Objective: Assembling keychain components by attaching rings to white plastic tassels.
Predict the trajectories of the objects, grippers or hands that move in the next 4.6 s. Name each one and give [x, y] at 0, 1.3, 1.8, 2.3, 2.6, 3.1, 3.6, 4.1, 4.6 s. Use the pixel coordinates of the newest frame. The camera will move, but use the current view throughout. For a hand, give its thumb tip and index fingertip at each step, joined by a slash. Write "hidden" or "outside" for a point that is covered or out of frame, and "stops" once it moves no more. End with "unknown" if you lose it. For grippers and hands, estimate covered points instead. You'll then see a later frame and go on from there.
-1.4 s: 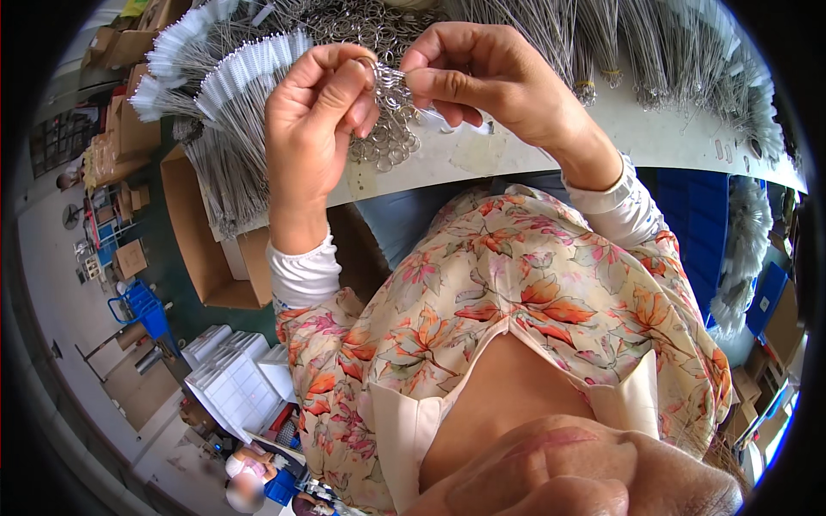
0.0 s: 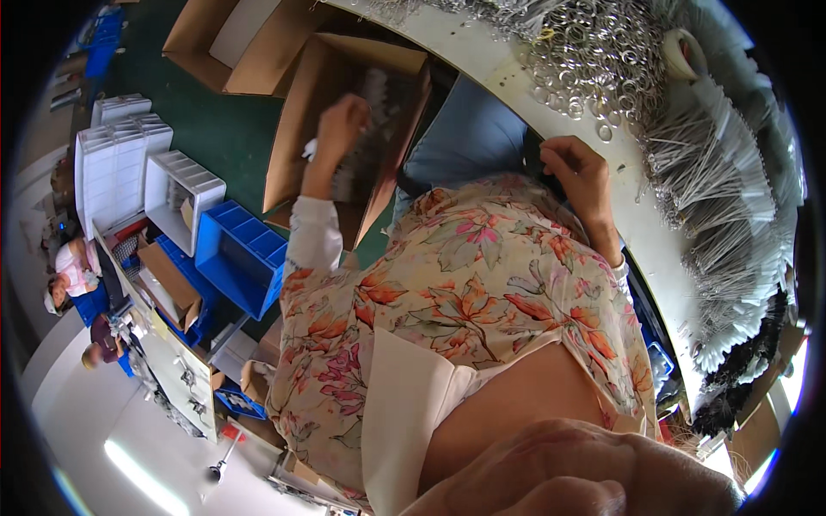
bunch of white wire brushes: hidden hidden hidden hidden hidden hidden [501, 43] [727, 54] [670, 94]
right hand: [545, 154]/[544, 146] [597, 208]/[594, 200] [613, 207]/[608, 201] [710, 208]/[709, 203] unknown

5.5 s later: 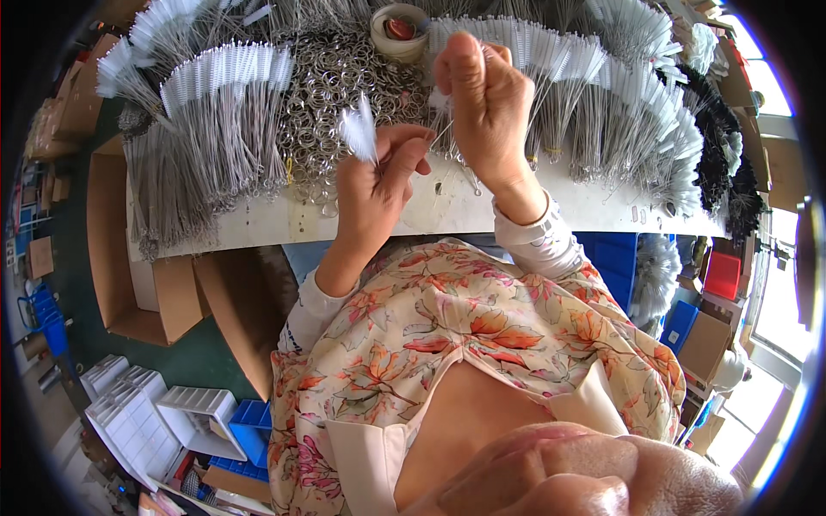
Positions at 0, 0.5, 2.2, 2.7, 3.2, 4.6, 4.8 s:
bunch of white wire brushes: [374, 148] [371, 163] [333, 210] [424, 66] [495, 165] [450, 222] [463, 208]
metal key ring: hidden hidden hidden hidden [403, 181] [395, 192] [395, 199]
left hand: [420, 142]/[429, 137] [408, 153]/[414, 141] [344, 222]/[364, 230] [431, 90]/[436, 64] [456, 208]/[464, 188] [393, 182]/[398, 171] [391, 191]/[398, 177]
right hand: [453, 44]/[445, 81] [420, 98]/[422, 104] outside [433, 89]/[408, 71] [491, 147]/[478, 148] [409, 218]/[406, 211] [417, 227]/[414, 219]

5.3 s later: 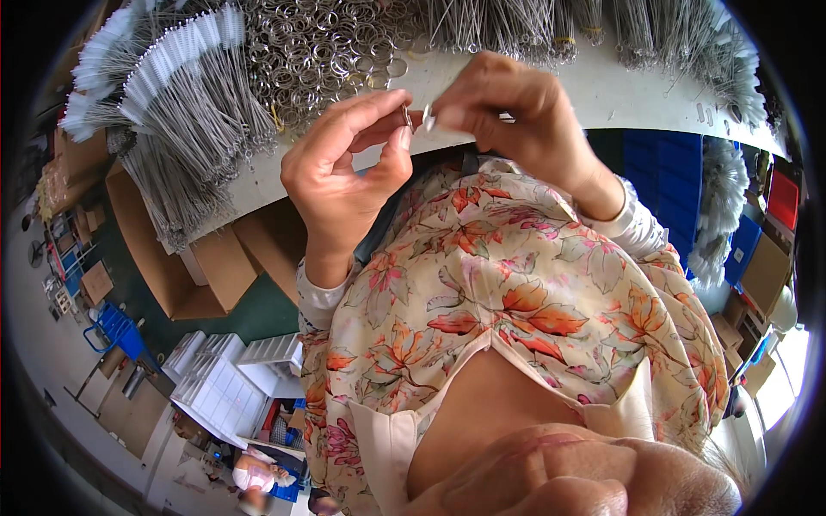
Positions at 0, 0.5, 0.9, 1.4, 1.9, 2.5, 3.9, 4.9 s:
bunch of white wire brushes: [484, 119] [454, 114] [478, 128] [514, 124] stops
metal key ring: [407, 117] [403, 102] [396, 118] [435, 122] stops
left hand: [405, 131]/[402, 93] [398, 113]/[390, 81] [392, 122]/[383, 86] [334, 241]/[335, 244] [286, 227]/[290, 227] [283, 192]/[287, 193] [380, 244]/[387, 242] [413, 213]/[394, 190]
right hand: [446, 125]/[439, 115] [422, 95]/[416, 101] [421, 129]/[418, 122] [587, 185]/[589, 188] [697, 246]/[695, 242] [667, 224]/[666, 223] [579, 197]/[567, 207] [501, 202]/[484, 193]

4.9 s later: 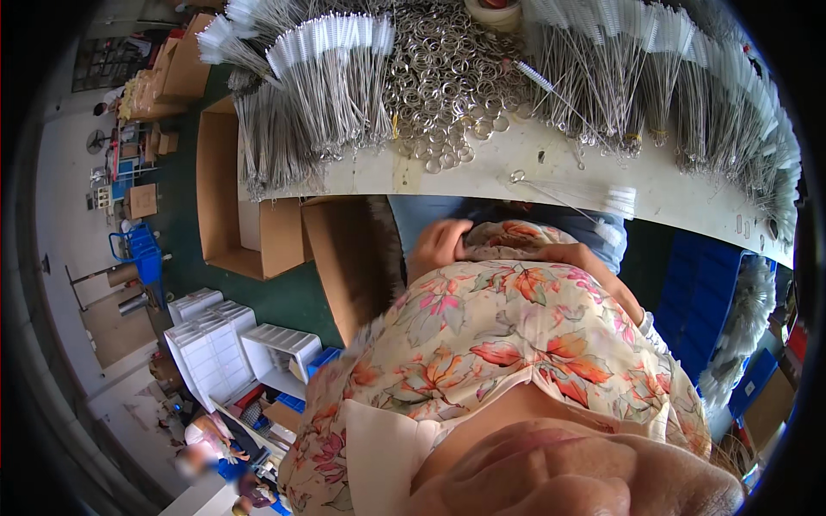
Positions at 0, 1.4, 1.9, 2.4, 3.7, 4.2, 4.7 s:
small bunch of white wire brushes: hidden hidden hidden [256, 142] [233, 75] [245, 124] [393, 113]
left hand: [471, 252]/[462, 228] [377, 292]/[379, 290] [291, 142]/[282, 150] [263, 148]/[263, 148] [236, 73]/[239, 69] [252, 116]/[259, 99] [390, 97]/[415, 91]
right hand: [547, 260]/[534, 250] [538, 253]/[536, 256] [540, 252]/[537, 246] [590, 196]/[587, 187] [739, 140]/[742, 146] unknown

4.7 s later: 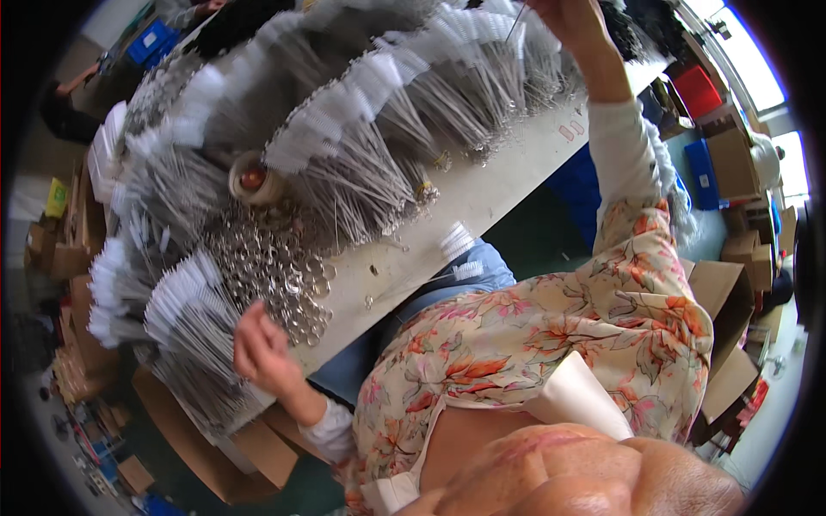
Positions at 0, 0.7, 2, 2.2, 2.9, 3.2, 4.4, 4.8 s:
bunch of white wire brushes: [429, 266] [429, 266] [413, 278] [399, 281] [320, 321] [308, 333] [283, 367] [272, 490]
metal key ring: [369, 302] hidden [364, 300] [334, 311] [285, 338] [268, 347] [258, 378] [248, 495]
small bunch of white wire brushes: [252, 333] [354, 302] [462, 257] [405, 282] [307, 332] [299, 347] [281, 380] [272, 487]
left hand: [241, 324]/[254, 304] [332, 248]/[313, 240] [364, 302]/[360, 306] [333, 312]/[336, 312] [288, 336]/[258, 323] [266, 340]/[242, 325] [238, 383]/[245, 367] [238, 501]/[241, 486]
right hand: outside [339, 202]/[320, 223] [428, 275]/[419, 276] [373, 310]/[368, 308] [296, 327]/[295, 328] [284, 337]/[284, 335] [284, 363]/[278, 359] [313, 361]/[306, 360]

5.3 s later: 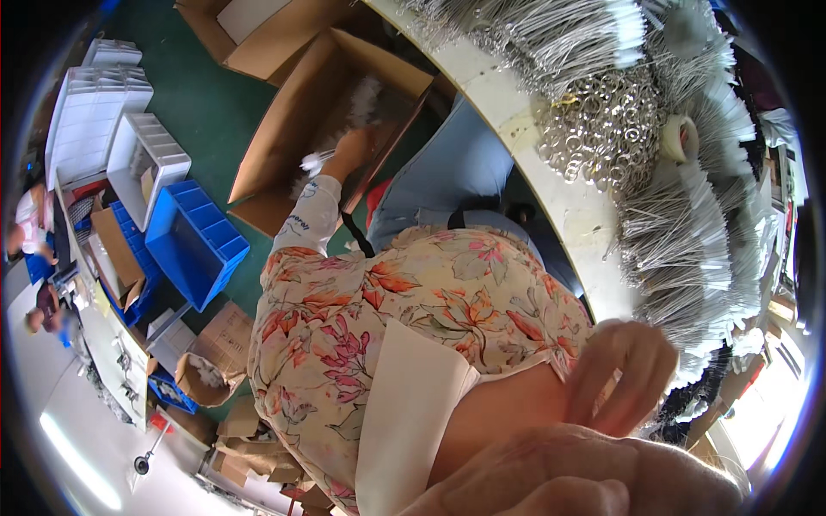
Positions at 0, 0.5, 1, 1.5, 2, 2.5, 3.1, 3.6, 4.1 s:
bunch of white wire brushes: hidden hidden hidden hidden outside hidden outside [538, 21] [592, 69]
left hand: [370, 141]/[371, 138] [344, 98]/[344, 97] outside unknown
right hand: [645, 427]/[613, 441] [518, 502]/[479, 496] [676, 447]/[663, 450] [709, 300]/[708, 299] [719, 160]/[718, 165] [789, 213]/[790, 215] [761, 297]/[757, 303] [736, 188]/[741, 196] [771, 217]/[776, 214]

